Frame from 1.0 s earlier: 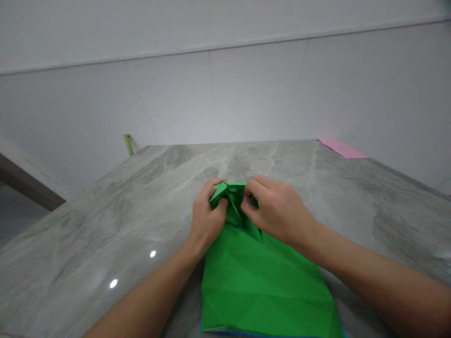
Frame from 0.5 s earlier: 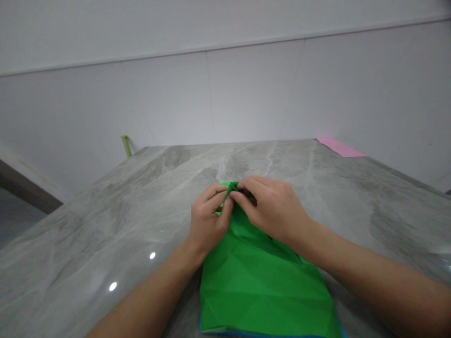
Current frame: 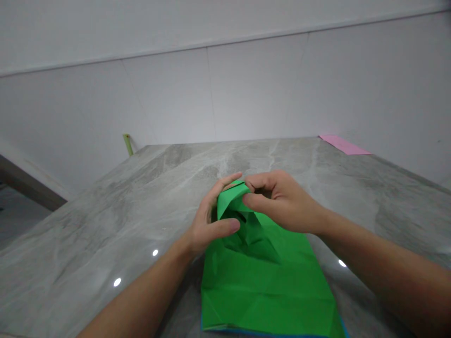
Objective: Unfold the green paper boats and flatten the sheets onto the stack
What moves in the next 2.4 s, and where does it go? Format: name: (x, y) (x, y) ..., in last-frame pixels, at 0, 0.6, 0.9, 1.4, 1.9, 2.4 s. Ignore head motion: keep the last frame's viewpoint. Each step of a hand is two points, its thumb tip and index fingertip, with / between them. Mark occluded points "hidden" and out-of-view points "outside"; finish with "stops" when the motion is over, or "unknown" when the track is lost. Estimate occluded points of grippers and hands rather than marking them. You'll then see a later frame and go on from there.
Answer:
green paper boat: (238, 212) (230, 206) (225, 190) (240, 201) (243, 197) (238, 207)
left hand: (242, 224)/(241, 175) (230, 196)/(226, 173) (230, 194)/(214, 171) (234, 186)/(248, 193) (215, 180)/(230, 185) (216, 199)/(232, 197)
right hand: (244, 200)/(255, 210) (232, 198)/(236, 182) (234, 196)/(235, 188) (235, 176)/(244, 191) (246, 163)/(248, 174) (245, 199)/(237, 195)

